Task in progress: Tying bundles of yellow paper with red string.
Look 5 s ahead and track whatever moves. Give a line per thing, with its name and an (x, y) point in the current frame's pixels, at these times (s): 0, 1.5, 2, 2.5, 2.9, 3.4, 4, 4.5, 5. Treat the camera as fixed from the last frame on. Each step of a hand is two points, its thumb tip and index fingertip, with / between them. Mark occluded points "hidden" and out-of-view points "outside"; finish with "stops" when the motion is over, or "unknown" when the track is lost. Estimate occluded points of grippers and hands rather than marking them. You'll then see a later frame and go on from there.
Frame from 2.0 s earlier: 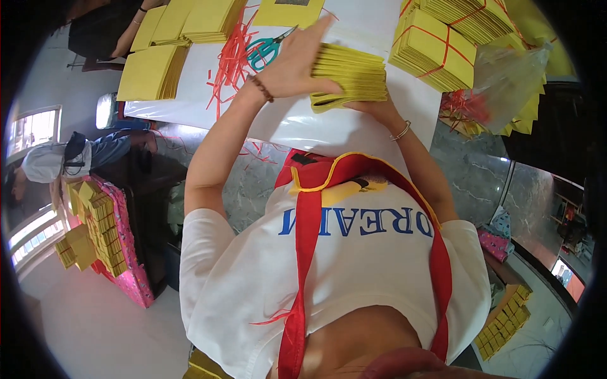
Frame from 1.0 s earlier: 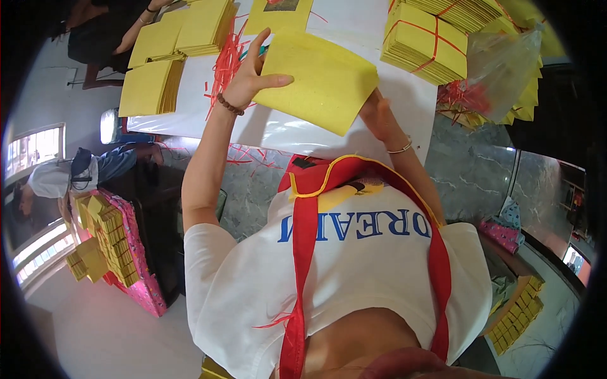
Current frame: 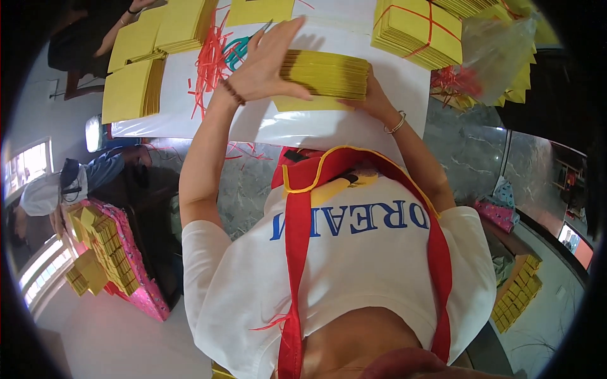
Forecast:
stack of yellow paper: (324, 78) (327, 66) (333, 57) (331, 55) (324, 60) (316, 56) (314, 62) stops
left hand: (306, 96)/(294, 18) (318, 104)/(308, 63) (273, 61)/(282, 49) (335, 124)/(277, 63) (294, 67)/(284, 55) (288, 47)/(299, 50) (292, 50)/(292, 59) (180, 32)/(181, 40) (178, 33)/(170, 61)
right hand: (339, 99)/(350, 64) (335, 100)/(352, 49) (357, 61)/(342, 58) (363, 64)/(339, 57) (356, 73)/(337, 71) (364, 66)/(353, 68) (358, 75)/(353, 72) (383, 72)/(374, 76) (382, 80)/(371, 81)

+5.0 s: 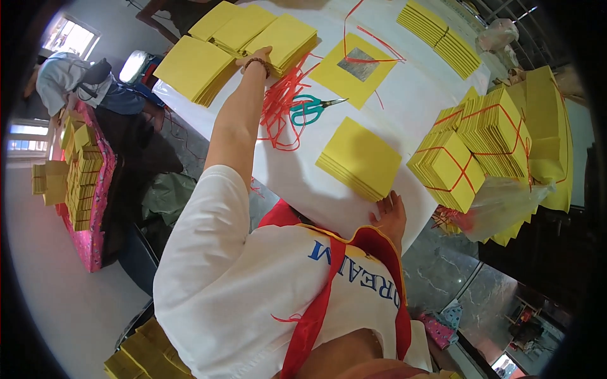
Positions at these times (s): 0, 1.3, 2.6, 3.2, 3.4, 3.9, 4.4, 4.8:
stack of yellow paper: (283, 43) (289, 39) (392, 255) (398, 248) (398, 265) (399, 241) (403, 237) (398, 231)
left hand: (267, 46)/(243, 64) (274, 43)/(254, 45) (365, 243)/(395, 212) (370, 241)/(391, 216) (349, 273)/(403, 218) (379, 256)/(398, 213) (374, 242)/(402, 209) (368, 238)/(392, 205)
right hand: (400, 196)/(391, 191) (397, 198)/(390, 190) (375, 271)/(422, 268) (391, 261)/(424, 263) (395, 275)/(412, 260) (384, 261)/(407, 245) (380, 250)/(399, 230) (379, 256)/(411, 231)

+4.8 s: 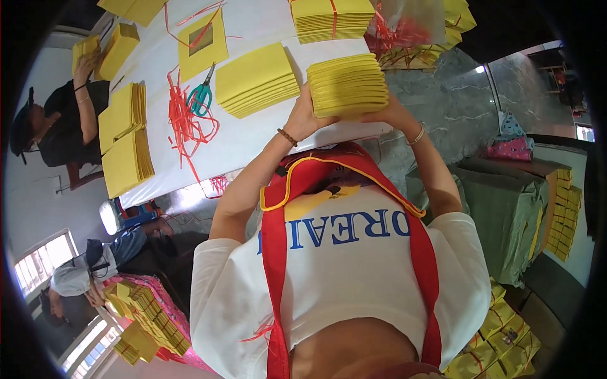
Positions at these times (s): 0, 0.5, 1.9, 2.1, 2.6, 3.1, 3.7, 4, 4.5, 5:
stack of yellow paper: (347, 86) (360, 86) (369, 84) (357, 90) (361, 91) (359, 68) (360, 82) (356, 80) (357, 83) (372, 78)
left hand: (339, 120)/(322, 78) (347, 113)/(341, 91) (348, 110)/(328, 70) (340, 115)/(323, 80) (341, 113)/(324, 80) (344, 120)/(309, 56) (355, 116)/(310, 60) (357, 118)/(324, 62) (350, 121)/(330, 75) (357, 111)/(328, 64)
right hand: (361, 122)/(363, 77) (366, 113)/(371, 72) (390, 108)/(407, 53) (376, 113)/(387, 67) (381, 107)/(390, 65) (398, 89)/(380, 75) (366, 115)/(362, 83) (361, 116)/(359, 97) (360, 115)/(359, 95) (396, 77)/(385, 62)

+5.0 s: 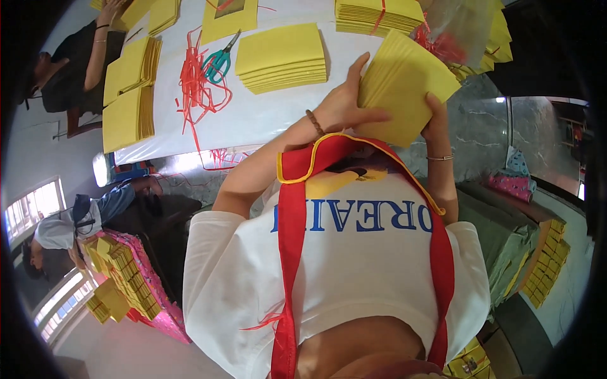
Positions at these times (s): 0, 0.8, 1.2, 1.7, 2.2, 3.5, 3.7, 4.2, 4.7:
stack of yellow paper: (403, 87) (293, 27) (262, 33) (267, 39) (265, 42) (297, 22) stops
bunch of red string: (438, 45) (438, 45) (438, 45) (438, 45) (438, 45) (438, 45) (438, 45) (422, 44) (443, 39)
left hand: (381, 117)/(361, 60) (252, 10)/(268, 7) (235, 15)/(247, 18) (243, 20)/(254, 24) (242, 24)/(253, 31) (284, 39)/(274, 17) (281, 40)/(273, 18) (286, 34)/(278, 15) (282, 31)/(274, 13)
right hand: (427, 92)/(419, 73) (353, 22)/(345, 13) (307, 20)/(305, 32) (310, 22)/(307, 37) (307, 30)/(306, 41) (332, 37)/(328, 42) (399, 51)/(390, 54) (422, 53)/(424, 55) (470, 10)/(469, 12)

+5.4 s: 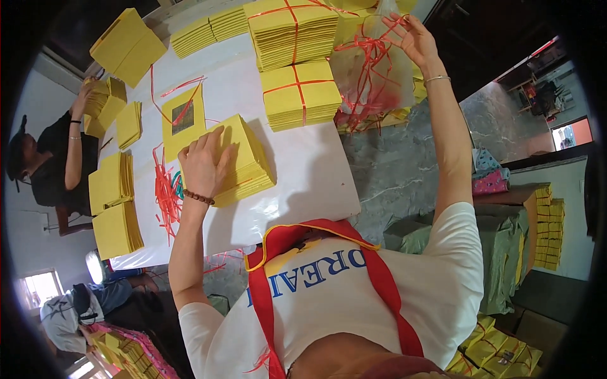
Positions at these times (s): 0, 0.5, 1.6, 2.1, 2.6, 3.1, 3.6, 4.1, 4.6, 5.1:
bunch of red string: (372, 62) (391, 99) (372, 115) (365, 127) (375, 138) (336, 137) (306, 118) (378, 110) (373, 71) (363, 88)
clear plastic bag: (375, 66) (375, 66) (375, 66) (375, 66) (375, 66) (375, 66) (375, 66) (375, 66) (382, 71) (387, 69)
left hand: (232, 146)/(222, 127) (380, 98)/(376, 91) (341, 90)/(336, 88) (337, 84)/(331, 80) (317, 137)/(316, 128) (253, 128)/(258, 125) (308, 84)/(315, 78) (430, 28)/(427, 31) (404, 7)/(402, 8) (382, 23)/(381, 24)
right hand: (411, 17)/(403, 17) (452, 51)/(443, 49) (424, 116)/(410, 101) (384, 136)/(372, 132) (454, 109)/(447, 105) (505, 158)/(504, 156) (509, 203)/(509, 201) (372, 136)/(374, 118) (373, 94)/(374, 90) (371, 90)/(369, 94)

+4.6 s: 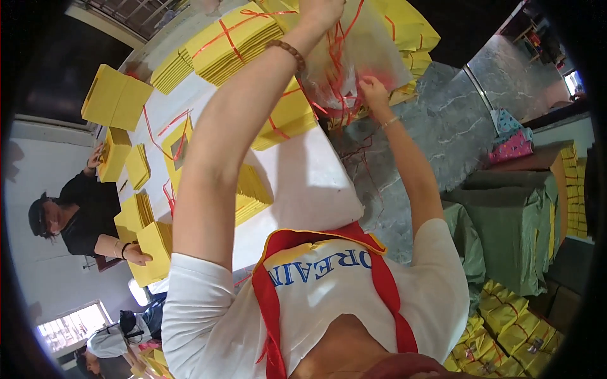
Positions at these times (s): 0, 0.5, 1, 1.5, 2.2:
bunch of red string: (339, 66) (341, 83) (354, 121) (337, 118) (279, 177)
clear plastic bag: (360, 57) (365, 51) (366, 59) (346, 101) (347, 139)
left hand: outside (340, 6)/(341, 6) (355, 66)/(351, 62) (358, 68)/(359, 59) (193, 152)/(232, 103)
right hand: (359, 83)/(361, 77) (356, 79)/(356, 83) (370, 85)/(371, 93) (365, 82)/(364, 80) (357, 74)/(345, 67)

